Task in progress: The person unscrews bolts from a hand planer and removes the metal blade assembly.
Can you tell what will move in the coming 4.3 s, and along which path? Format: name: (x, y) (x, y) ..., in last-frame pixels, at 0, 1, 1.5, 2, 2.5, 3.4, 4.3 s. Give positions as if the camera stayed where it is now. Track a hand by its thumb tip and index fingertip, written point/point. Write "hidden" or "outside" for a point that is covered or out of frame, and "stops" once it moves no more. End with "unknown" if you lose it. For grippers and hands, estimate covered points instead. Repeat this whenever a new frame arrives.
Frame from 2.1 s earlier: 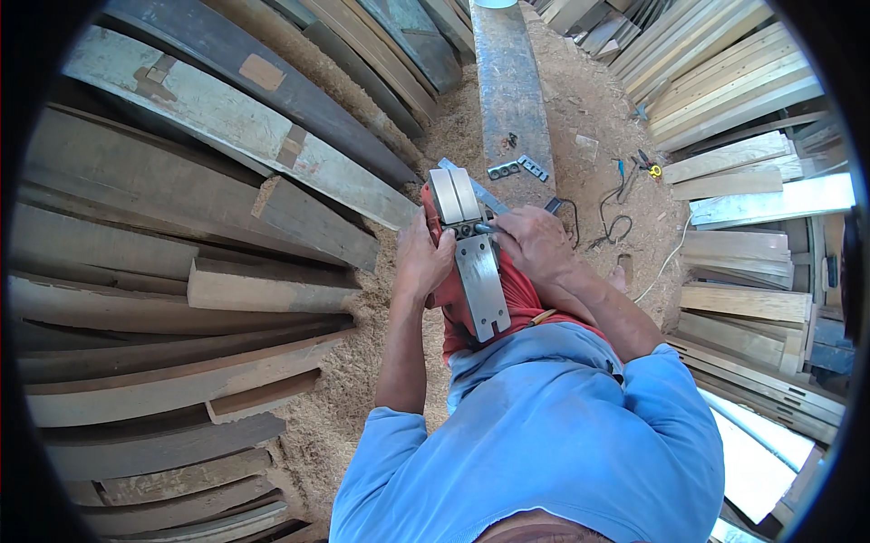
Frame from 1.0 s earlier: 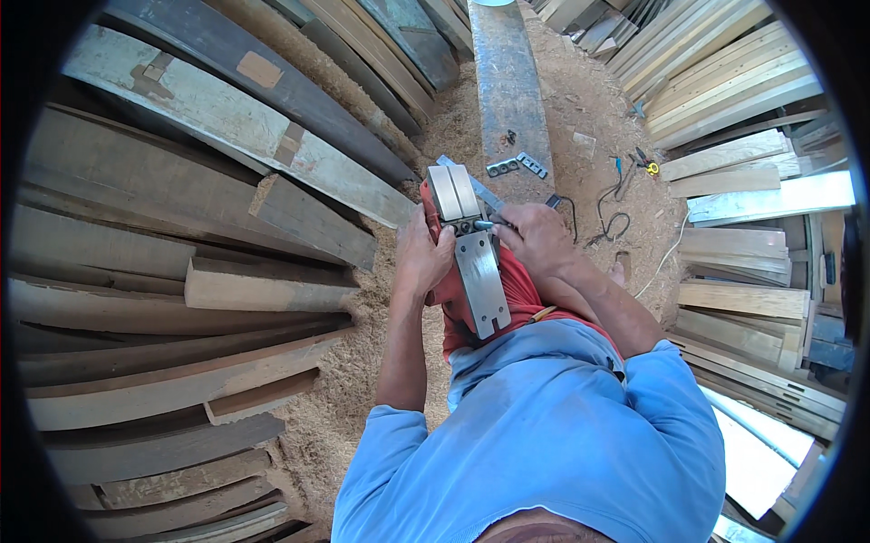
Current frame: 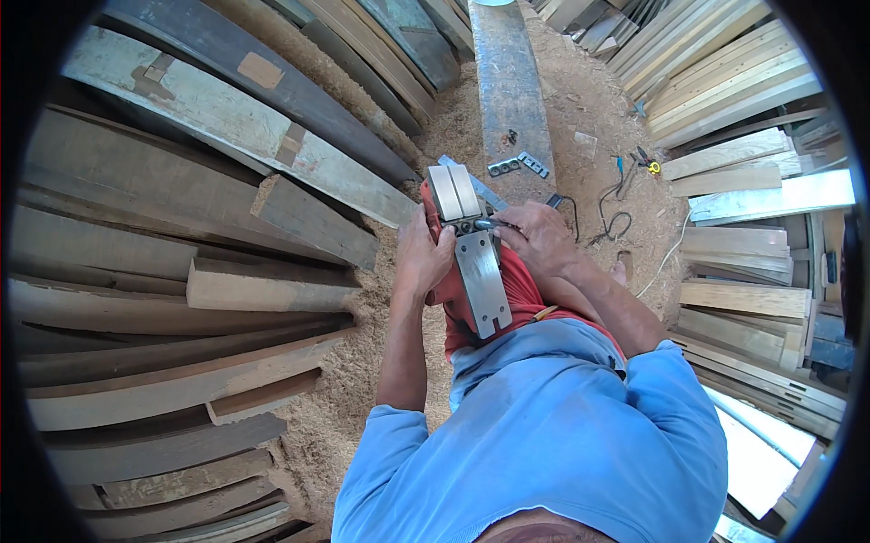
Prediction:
metal T-handle socket wrench: (496, 224) (537, 201) (525, 200) stops
steel try square with black handle: (487, 194) (487, 194) (487, 194) (493, 202) (522, 223) (574, 271) (444, 335)
left hand: (447, 230)/(426, 204) (440, 226)/(425, 205) (434, 229)/(422, 212) (434, 224)/(423, 209) (422, 215)/(421, 205) (409, 208)/(434, 215) (435, 216)/(426, 203)
right hand: (498, 231)/(499, 224) (539, 209)/(531, 202) (540, 202)/(541, 191) (536, 210)/(540, 204) (572, 253)/(573, 247) (582, 244)/(560, 236) (433, 366)/(435, 385)

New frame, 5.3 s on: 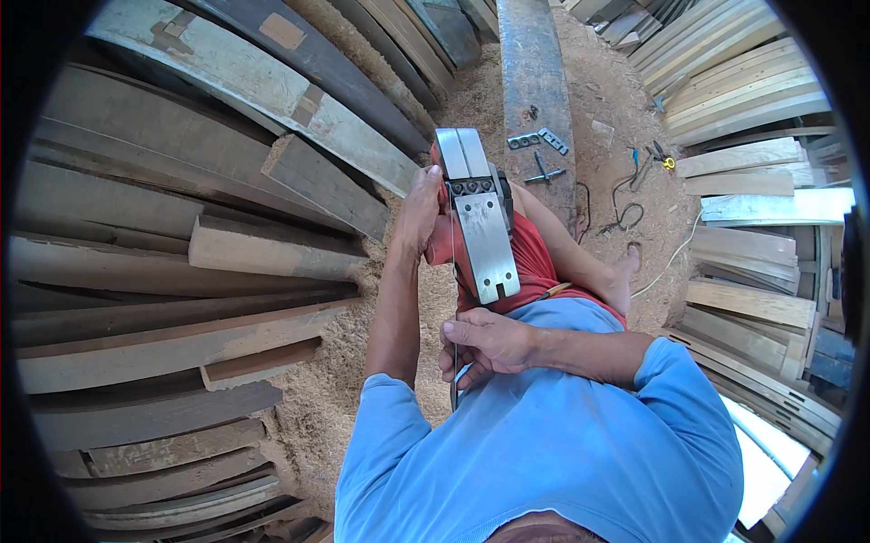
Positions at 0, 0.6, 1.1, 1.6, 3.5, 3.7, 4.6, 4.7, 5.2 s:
steel try square with black handle: (454, 292) (454, 296) (453, 297) (459, 290) (583, 206) (564, 211) (546, 201) stops
left hand: (434, 165)/(450, 174) (432, 164)/(451, 179) (431, 164)/(448, 178) (434, 165)/(456, 184) (441, 189)/(433, 176) stops
right hand: (443, 324)/(442, 348) (448, 320)/(443, 349) (448, 320)/(446, 347) (454, 310)/(454, 340) (607, 241)/(592, 215) (592, 255)/(576, 218) (590, 246)/(574, 217) stops

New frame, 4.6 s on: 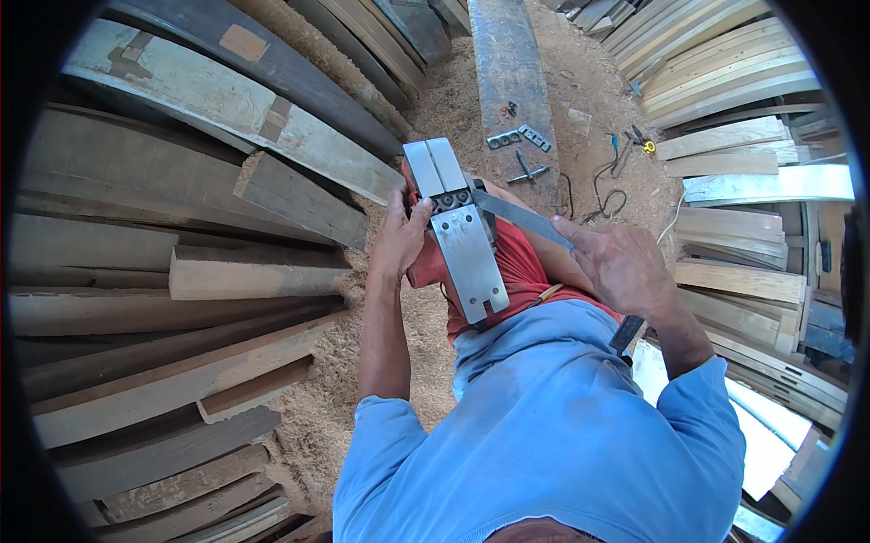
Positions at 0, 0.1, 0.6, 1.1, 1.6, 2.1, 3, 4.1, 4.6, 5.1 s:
steel try square with black handle: (546, 228) (544, 228) (544, 228) (553, 224) (561, 222) (554, 228) (572, 220) (555, 226) (589, 208) (538, 249)
right hand: (583, 253)/(565, 224) (583, 253)/(565, 223) (581, 254)/(563, 225) (584, 259)/(566, 228) (583, 262)/(569, 228) (582, 260)/(562, 226) (591, 260)/(575, 226) (580, 260)/(562, 227) (607, 247)/(597, 217) (522, 278)/(526, 267)

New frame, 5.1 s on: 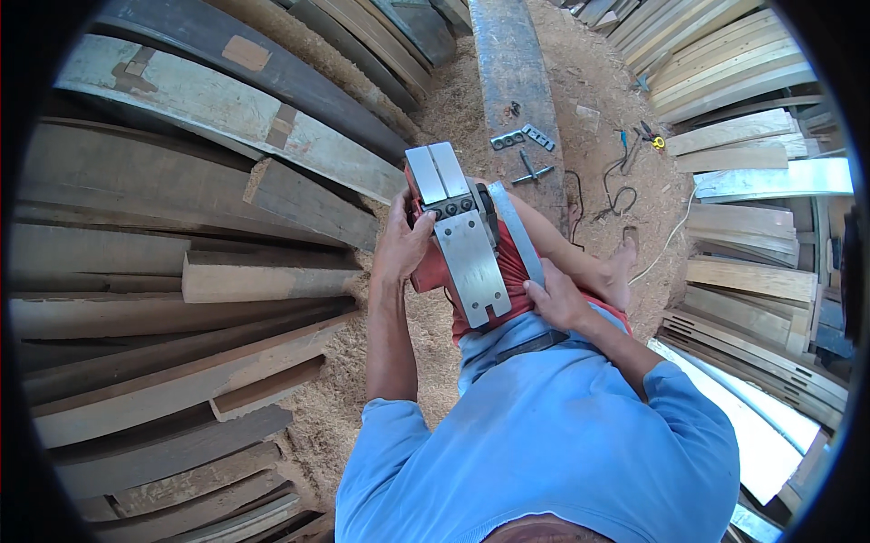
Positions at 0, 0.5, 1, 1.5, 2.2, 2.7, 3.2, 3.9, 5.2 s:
metal T-handle socket wrench: (531, 174) (531, 174) (526, 175) (544, 176) (503, 221) (491, 199) (484, 199) (479, 202) (533, 185)
left hand: (431, 213)/(417, 188) (430, 213)/(418, 189) (434, 213)/(415, 189) (431, 213)/(417, 188) (433, 211)/(417, 189) (432, 212)/(415, 189) (434, 210)/(417, 188) (440, 201)/(416, 191) (409, 197)/(421, 185)
right hand: (525, 280)/(530, 268) (544, 234)/(549, 215) (533, 185)/(532, 180) (557, 174)/(547, 165) (513, 217)/(518, 216) (505, 212)/(496, 184) (507, 221)/(489, 194) (509, 216)/(489, 195) (538, 191)/(533, 181)

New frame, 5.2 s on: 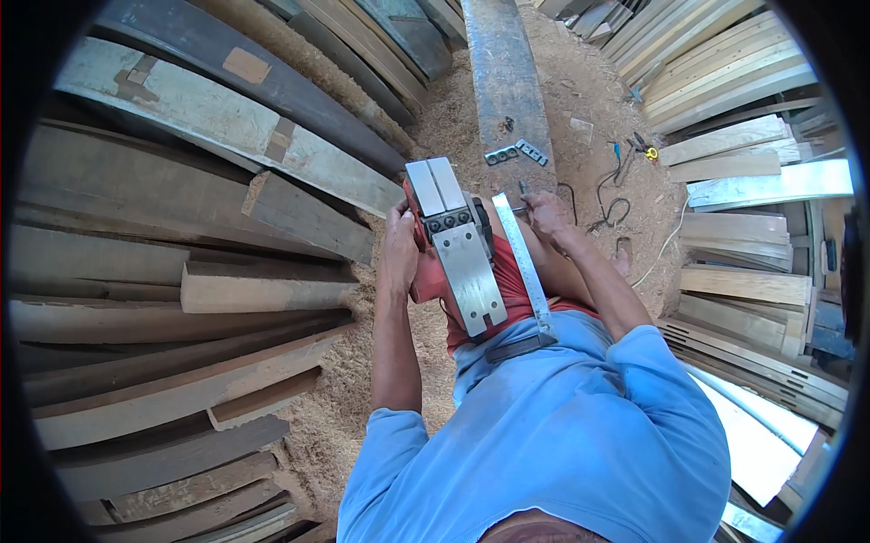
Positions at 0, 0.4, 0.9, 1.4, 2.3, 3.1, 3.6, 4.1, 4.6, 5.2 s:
steel try square with black handle: (526, 269) (519, 280) outside (450, 346) (422, 344) stops
left hand: (403, 215)/(414, 202) (400, 212)/(411, 202) (417, 219)/(416, 209) (415, 216)/(415, 209) (402, 203)/(427, 203) (399, 202)/(434, 207) (396, 201)/(431, 211) (397, 202)/(429, 215) (397, 202)/(428, 212) (395, 203)/(424, 220)
right hand: (528, 206)/(523, 196) (522, 267)/(527, 253) (514, 303)/(507, 310) (429, 339)/(436, 356) (426, 333)/(434, 356) (431, 325)/(436, 354) stops

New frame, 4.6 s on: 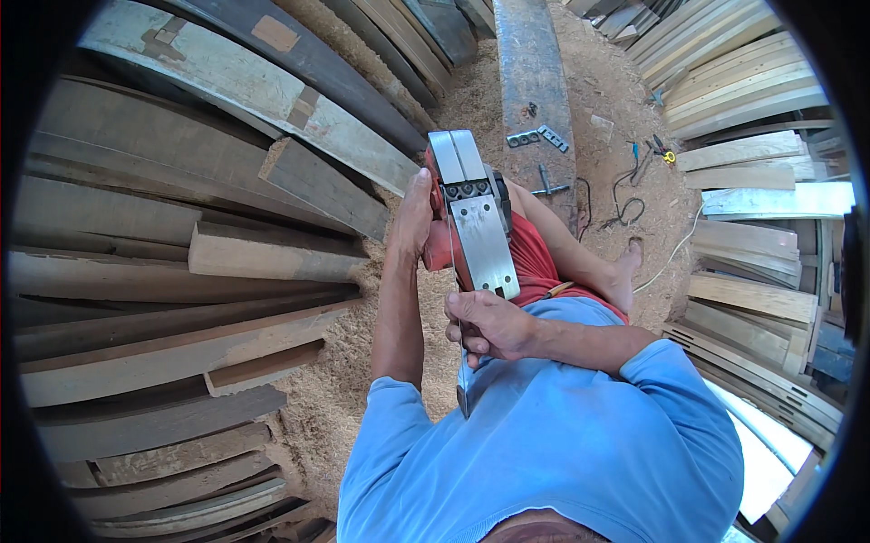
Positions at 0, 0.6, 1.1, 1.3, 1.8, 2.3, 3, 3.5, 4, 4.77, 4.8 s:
steel try square with black handle: (454, 274) (456, 274) (463, 276) (464, 275) (463, 277) (456, 280) (591, 217) (528, 223) (532, 210) (515, 180) (515, 180)
left hand: (422, 168)/(452, 182) (420, 169)/(448, 188) (441, 188)/(436, 178) (445, 193)/(436, 181) (437, 193)/(438, 178) (436, 188)/(439, 180) (447, 197)/(436, 179) (427, 187)/(438, 183) (441, 193)/(433, 180) stops
right hand: (447, 294)/(454, 322) (450, 293)/(455, 321) (456, 296)/(464, 323) (457, 297)/(464, 324) (455, 303)/(462, 329) (446, 305)/(453, 332) (582, 203)/(575, 221) (517, 228)/(508, 244) (528, 221)/(529, 229) (533, 183)/(538, 180) (536, 184)/(539, 179)

